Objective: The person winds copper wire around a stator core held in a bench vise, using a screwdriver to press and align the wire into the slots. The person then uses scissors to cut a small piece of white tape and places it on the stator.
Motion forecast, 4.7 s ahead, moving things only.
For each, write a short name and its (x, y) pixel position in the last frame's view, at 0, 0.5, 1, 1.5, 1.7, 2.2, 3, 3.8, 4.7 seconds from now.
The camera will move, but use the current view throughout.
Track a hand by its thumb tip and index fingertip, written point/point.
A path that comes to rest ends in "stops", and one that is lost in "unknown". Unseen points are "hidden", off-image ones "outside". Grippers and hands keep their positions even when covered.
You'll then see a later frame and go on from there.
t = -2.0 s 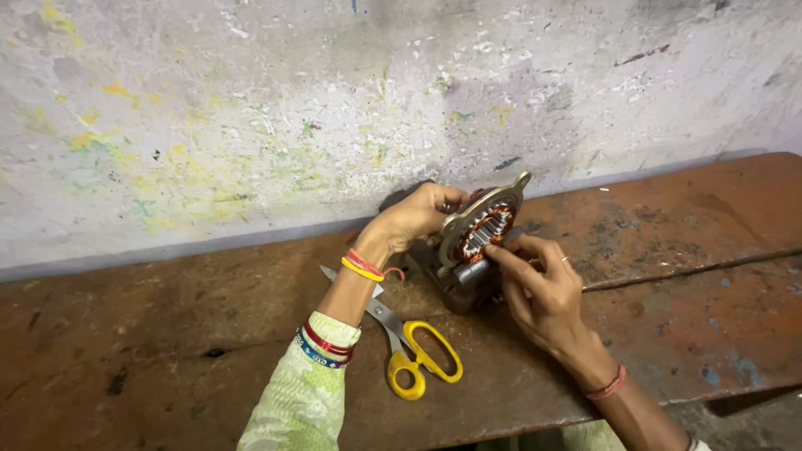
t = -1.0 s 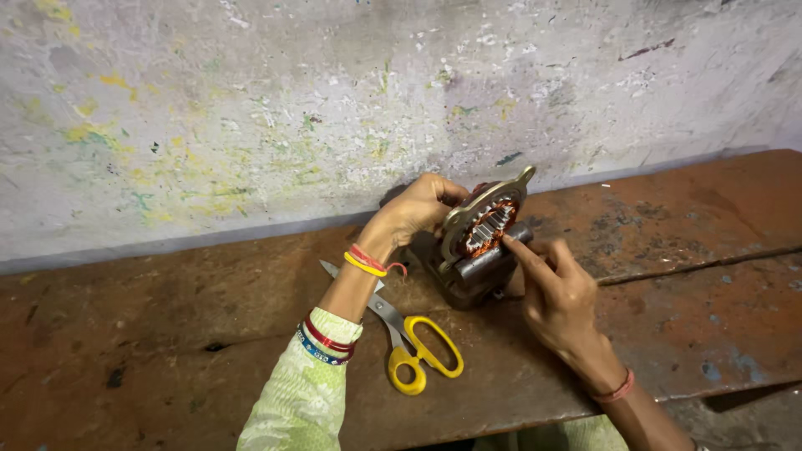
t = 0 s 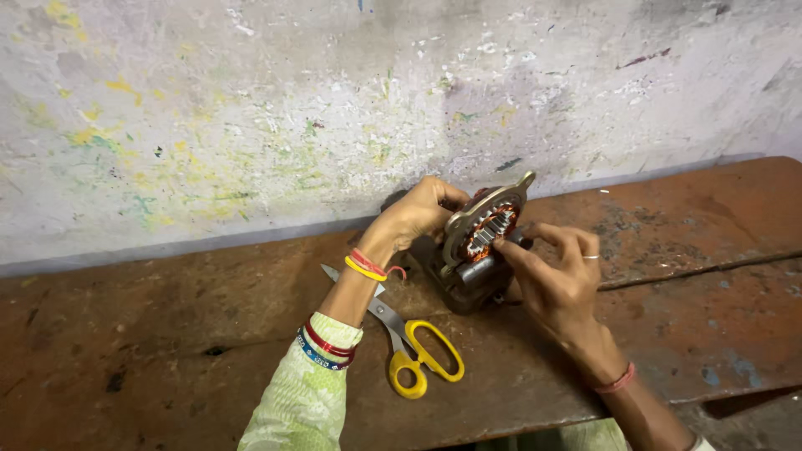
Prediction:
yellow-handled scissors: (396, 324) (396, 324) (396, 324) (396, 324) (396, 324) (397, 323) (442, 338) (455, 316) (437, 317)
small white tape piece: (380, 289) (380, 289) (380, 289) (380, 289) (380, 289) (382, 289) (382, 220) (374, 228) (401, 254)
left hand: (464, 225)/(479, 216) (465, 227)/(483, 218) (464, 225)/(481, 215) (450, 228)/(459, 220) (393, 265)/(397, 254) (372, 280)/(372, 265) (369, 226)/(371, 215) (361, 228)/(359, 223) (391, 255)/(377, 250)
right hand: (516, 255)/(503, 240) (503, 255)/(502, 241) (509, 261)/(500, 242) (539, 246)/(543, 219) (583, 248)/(582, 236) (407, 374)/(423, 331) (479, 366)/(458, 318) (496, 329)/(442, 334) (468, 341)/(426, 338)

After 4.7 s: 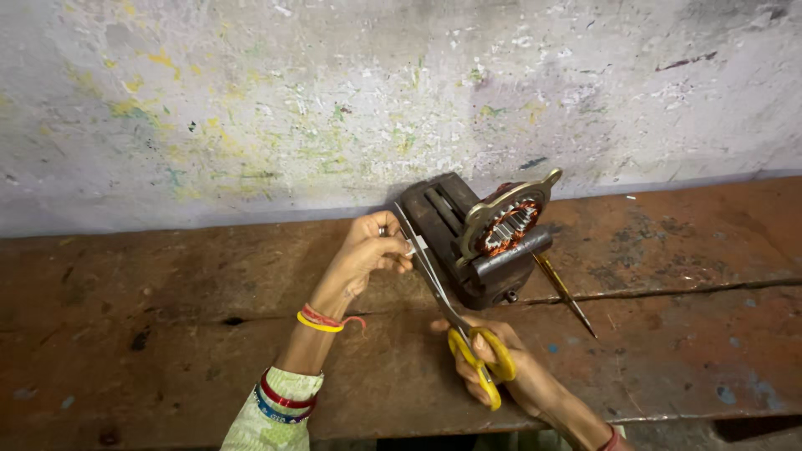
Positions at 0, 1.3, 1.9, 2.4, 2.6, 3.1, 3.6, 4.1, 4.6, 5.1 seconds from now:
yellow-handled scissors: (447, 309) (440, 312) (439, 315) (469, 319) (466, 321) (474, 326) stops
small white tape piece: (417, 244) (403, 251) (405, 250) (369, 221) (404, 238) (426, 258) (459, 289) (471, 295) (473, 300) (487, 297)
small white tape piece: hidden hidden (383, 255) (343, 237) (376, 247) hidden hidden hidden hidden hidden
left hand: (408, 244)/(394, 239) (385, 221)/(406, 229) (368, 222)/(402, 233) (330, 208)/(360, 208) (360, 204)/(400, 220) (359, 217)/(409, 235) (432, 245)/(443, 277) (469, 292)/(470, 294) (467, 294)/(469, 300) (477, 300)/(480, 292)
right hand: (476, 336)/(435, 329) (465, 340)/(432, 333) (453, 351)/(433, 332) (487, 381)/(496, 337) (484, 362)/(482, 332) (396, 280)/(377, 250) (469, 296)/(469, 285) (481, 302)/(482, 285) (482, 309)/(482, 288) (499, 304)/(495, 290)

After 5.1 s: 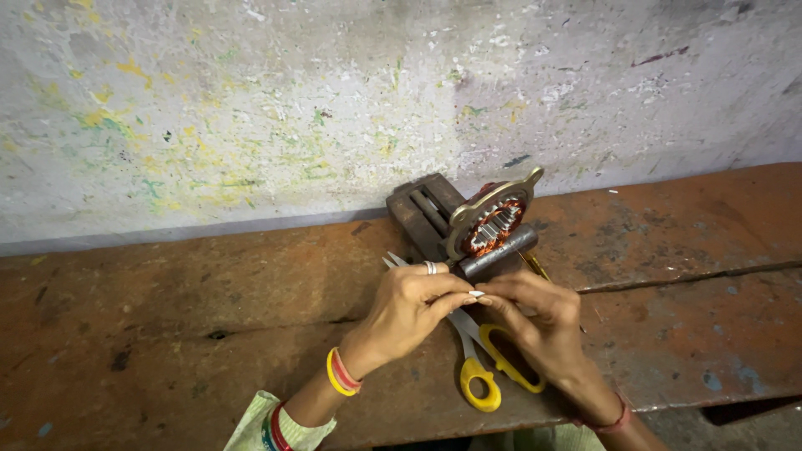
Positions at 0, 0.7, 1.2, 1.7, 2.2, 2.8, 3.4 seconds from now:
small white tape piece: (476, 293) (515, 235) (509, 232) stops
left hand: (467, 296)/(469, 288) (451, 198)/(458, 194) (477, 215)/(490, 213) (479, 213)/(492, 209) stops
right hand: (488, 300)/(484, 286) (523, 241)/(528, 238) (515, 241)/(522, 238) (517, 238)/(522, 238) (518, 239)/(524, 242) (511, 239)/(522, 243) (508, 243)/(518, 244)

